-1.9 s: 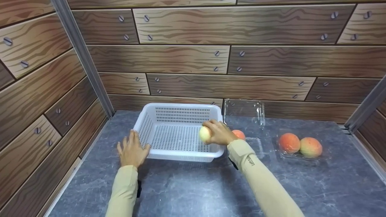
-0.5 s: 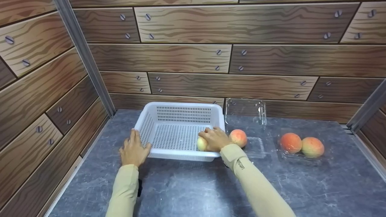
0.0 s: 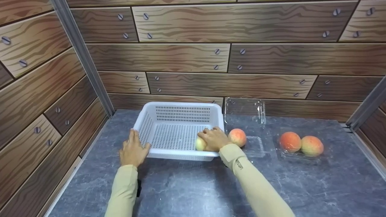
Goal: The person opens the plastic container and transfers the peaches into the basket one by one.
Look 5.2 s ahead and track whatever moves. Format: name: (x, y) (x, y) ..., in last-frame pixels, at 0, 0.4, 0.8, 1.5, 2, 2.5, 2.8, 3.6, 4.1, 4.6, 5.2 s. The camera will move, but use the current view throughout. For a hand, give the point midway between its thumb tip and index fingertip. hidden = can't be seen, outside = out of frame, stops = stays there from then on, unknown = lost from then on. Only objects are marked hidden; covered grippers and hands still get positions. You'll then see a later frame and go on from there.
right hand: (207, 144) (207, 142) (209, 140) (211, 136) (212, 131) (219, 125) (221, 125) (227, 127) (229, 128) (232, 130) (236, 132)

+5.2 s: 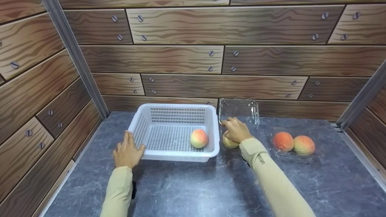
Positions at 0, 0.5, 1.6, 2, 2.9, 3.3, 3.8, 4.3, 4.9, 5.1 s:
right hand: (231, 132) (231, 134) (233, 136) (232, 137) (229, 136) (231, 137) (229, 136) (230, 138) (230, 139) (231, 142)

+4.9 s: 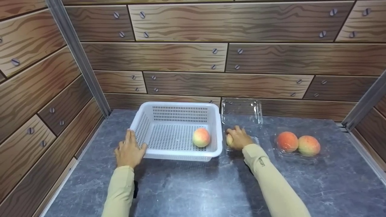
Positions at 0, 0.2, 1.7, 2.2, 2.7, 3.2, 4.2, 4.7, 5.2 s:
yellow-red peach: (233, 139) (234, 139) (238, 132) (237, 129) (234, 126) (232, 126) (227, 124) (225, 123) (221, 122)
right hand: (233, 138) (234, 141) (238, 137) (237, 134) (234, 132) (232, 131) (227, 128) (226, 127) (222, 126)

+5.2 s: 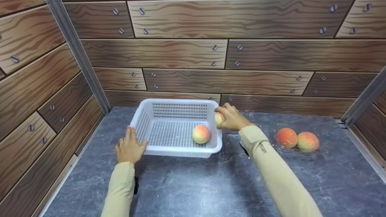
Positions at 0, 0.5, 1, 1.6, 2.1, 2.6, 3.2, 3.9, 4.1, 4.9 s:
yellow-red peach: (221, 119) (218, 119) (215, 119) (209, 122) (207, 125) (205, 127) (202, 132) (200, 136) stops
right hand: (222, 123) (218, 123) (216, 123) (211, 125) (208, 128) (205, 131) (204, 135) (203, 141) stops

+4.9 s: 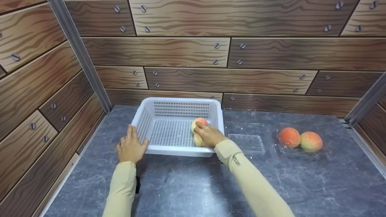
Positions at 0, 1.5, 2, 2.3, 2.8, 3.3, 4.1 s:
right hand: (203, 139) (206, 135) (206, 136) (207, 138) (210, 138) (230, 136) (265, 143)

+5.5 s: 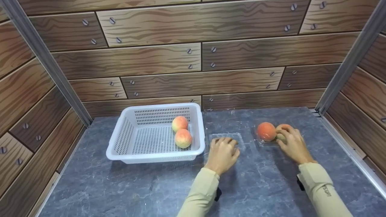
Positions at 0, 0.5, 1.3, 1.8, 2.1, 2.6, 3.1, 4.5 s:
left hand: (242, 148) (252, 153) (261, 149) (270, 149) (272, 150) (273, 150) (272, 148) (271, 139)
right hand: (280, 139) (286, 142) (289, 142) (292, 141) (291, 140) (292, 140) (291, 143) (292, 139)

